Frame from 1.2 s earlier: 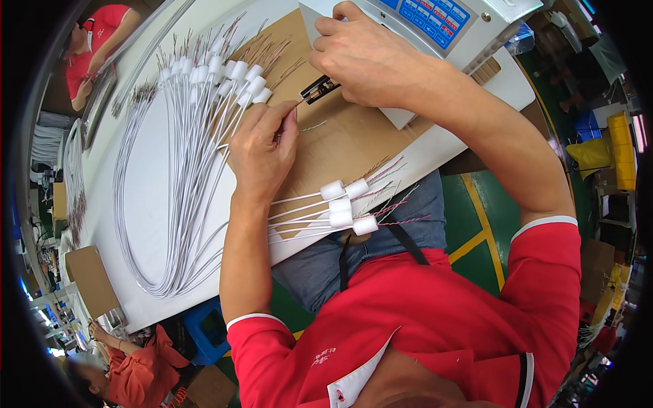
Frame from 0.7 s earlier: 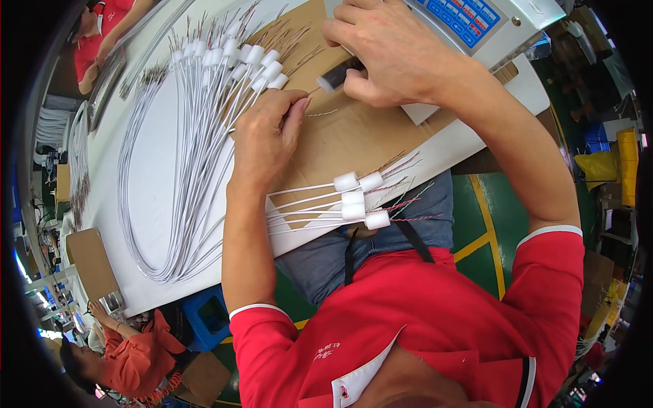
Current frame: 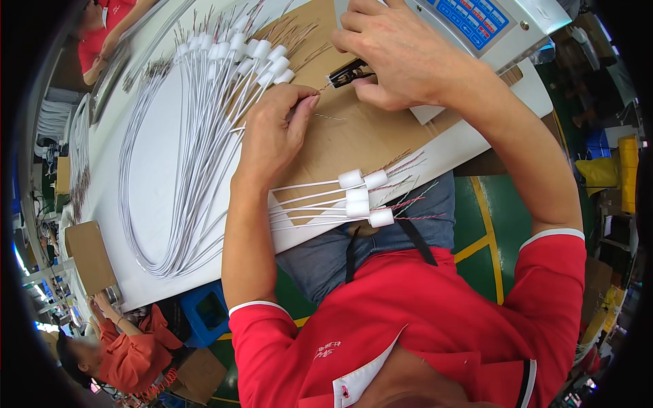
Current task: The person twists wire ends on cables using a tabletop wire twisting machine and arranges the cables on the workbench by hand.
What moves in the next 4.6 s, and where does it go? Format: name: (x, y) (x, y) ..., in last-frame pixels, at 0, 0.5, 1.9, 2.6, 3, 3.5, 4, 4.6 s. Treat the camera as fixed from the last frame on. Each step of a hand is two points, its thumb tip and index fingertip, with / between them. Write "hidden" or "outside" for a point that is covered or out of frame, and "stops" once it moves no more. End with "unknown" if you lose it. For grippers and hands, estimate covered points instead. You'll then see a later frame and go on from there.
white cable with cylindrical cap: (291, 114) (272, 120) (280, 127) (275, 127) (272, 127) (279, 117) (284, 114) (316, 168)
left hand: (311, 100)/(310, 95) (293, 101)/(296, 96) (305, 108)/(306, 102) (300, 107)/(301, 101) (298, 107)/(301, 102) (302, 117)/(301, 98) (308, 118)/(302, 96) (326, 179)/(329, 143)
right hand: (370, 75)/(359, 43) (369, 64)/(365, 53) (328, 97)/(332, 89) (329, 99)/(336, 94) (332, 106)/(336, 101) (344, 79)/(349, 72) (361, 121)/(369, 117) (400, 170)/(402, 166)

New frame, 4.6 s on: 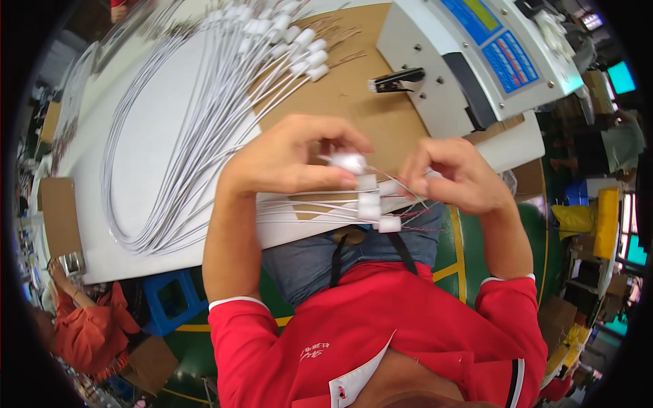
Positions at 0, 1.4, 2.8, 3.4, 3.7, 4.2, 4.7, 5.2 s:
white cable with cylindrical cap: (348, 163) (370, 182) (369, 161) stops
white cable with cylindrical cap: hidden (300, 69) (358, 103) (347, 101) (346, 104) (344, 118) (336, 118) (326, 114)
left hand: (352, 175)/(359, 143) (296, 98)/(286, 97) (359, 116)/(355, 85) (354, 110)/(347, 92) (351, 109)/(348, 98) (360, 125)/(360, 106) (358, 114)/(355, 102) (351, 108)/(343, 102)
right hand: (424, 181)/(425, 177) (364, 187)/(364, 176) (383, 96)/(380, 89) (392, 87)/(388, 80) (390, 88)/(385, 83) (387, 95)/(378, 95) (378, 99)/(372, 104) (366, 112)/(379, 71)

